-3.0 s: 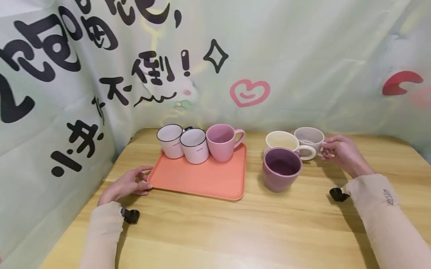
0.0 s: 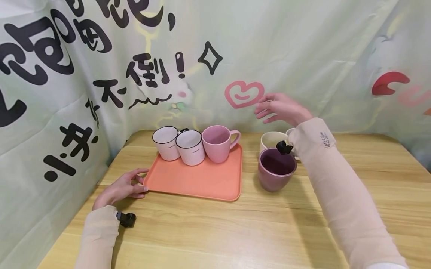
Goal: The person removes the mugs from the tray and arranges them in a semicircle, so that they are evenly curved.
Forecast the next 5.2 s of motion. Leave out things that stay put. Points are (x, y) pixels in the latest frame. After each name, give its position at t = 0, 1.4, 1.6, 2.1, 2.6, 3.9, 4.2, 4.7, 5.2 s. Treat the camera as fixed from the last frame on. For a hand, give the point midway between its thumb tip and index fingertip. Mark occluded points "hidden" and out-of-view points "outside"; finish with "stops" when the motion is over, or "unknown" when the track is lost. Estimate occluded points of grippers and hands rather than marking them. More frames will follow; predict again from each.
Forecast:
tall pink mug: (217, 143) (217, 143) (217, 143) (216, 144) (218, 144) (222, 117) (224, 115) (231, 109) (239, 109)
right hand: (260, 106) (231, 125) (232, 129) (234, 138) (235, 136) (240, 112) (244, 109) (252, 103) (260, 103)

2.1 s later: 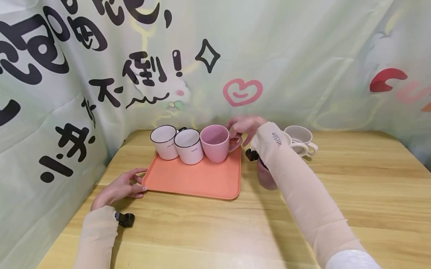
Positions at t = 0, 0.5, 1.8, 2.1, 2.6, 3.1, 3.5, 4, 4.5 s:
tall pink mug: (215, 143) (217, 143) (220, 116) (223, 113) (230, 108) (237, 108) (244, 108) (257, 105) (270, 106)
right hand: (233, 136) (233, 135) (238, 110) (242, 107) (250, 101) (258, 101) (267, 103) (281, 101) (294, 102)

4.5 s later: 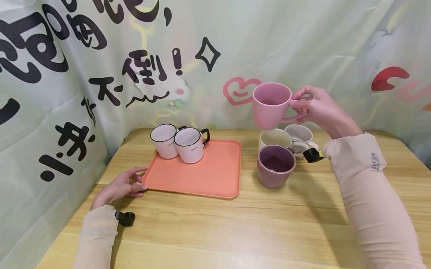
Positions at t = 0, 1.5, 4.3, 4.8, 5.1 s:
tall pink mug: (271, 105) (318, 114) (331, 139) stops
right hand: (295, 101) (347, 113) (366, 131) (363, 108) (350, 100)

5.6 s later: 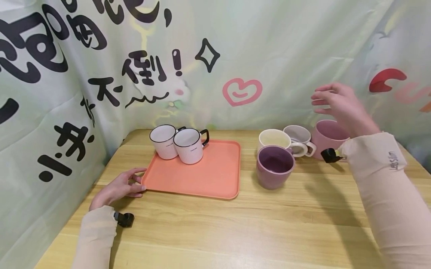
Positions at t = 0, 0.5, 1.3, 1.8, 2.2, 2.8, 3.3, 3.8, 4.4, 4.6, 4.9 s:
right hand: (318, 91) (280, 86) (237, 100) (222, 111) (216, 120) (208, 121) (209, 124) (211, 137) (210, 147) stops

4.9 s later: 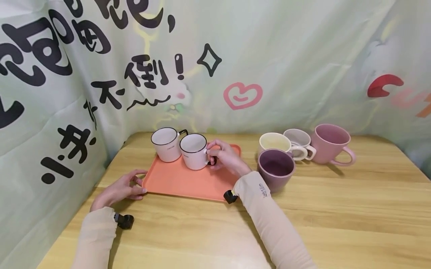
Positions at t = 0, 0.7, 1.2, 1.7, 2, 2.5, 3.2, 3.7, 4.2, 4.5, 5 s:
white mug with black rim and handle: (195, 152) (198, 147) (199, 130) (207, 121) (214, 116) (229, 114) (253, 111) (268, 112) (280, 113) (289, 114) (305, 120)
right hand: (210, 152) (214, 146) (217, 128) (228, 118) (235, 114) (251, 112) (276, 109) (293, 111) (305, 113) (316, 114) (335, 122)

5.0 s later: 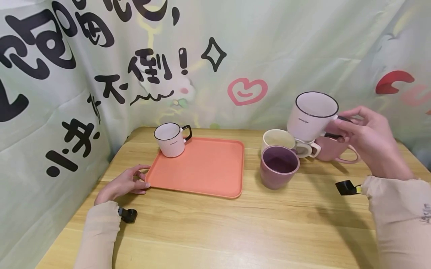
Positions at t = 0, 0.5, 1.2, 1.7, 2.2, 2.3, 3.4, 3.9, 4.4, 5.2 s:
white mug with black rim and handle: (312, 117) (327, 123) (356, 126) (382, 123) (402, 129) (403, 130) hidden (371, 156) (365, 153) (365, 153)
right hand: (342, 118) (359, 126) (390, 133) (417, 131) (430, 140) (430, 141) unknown

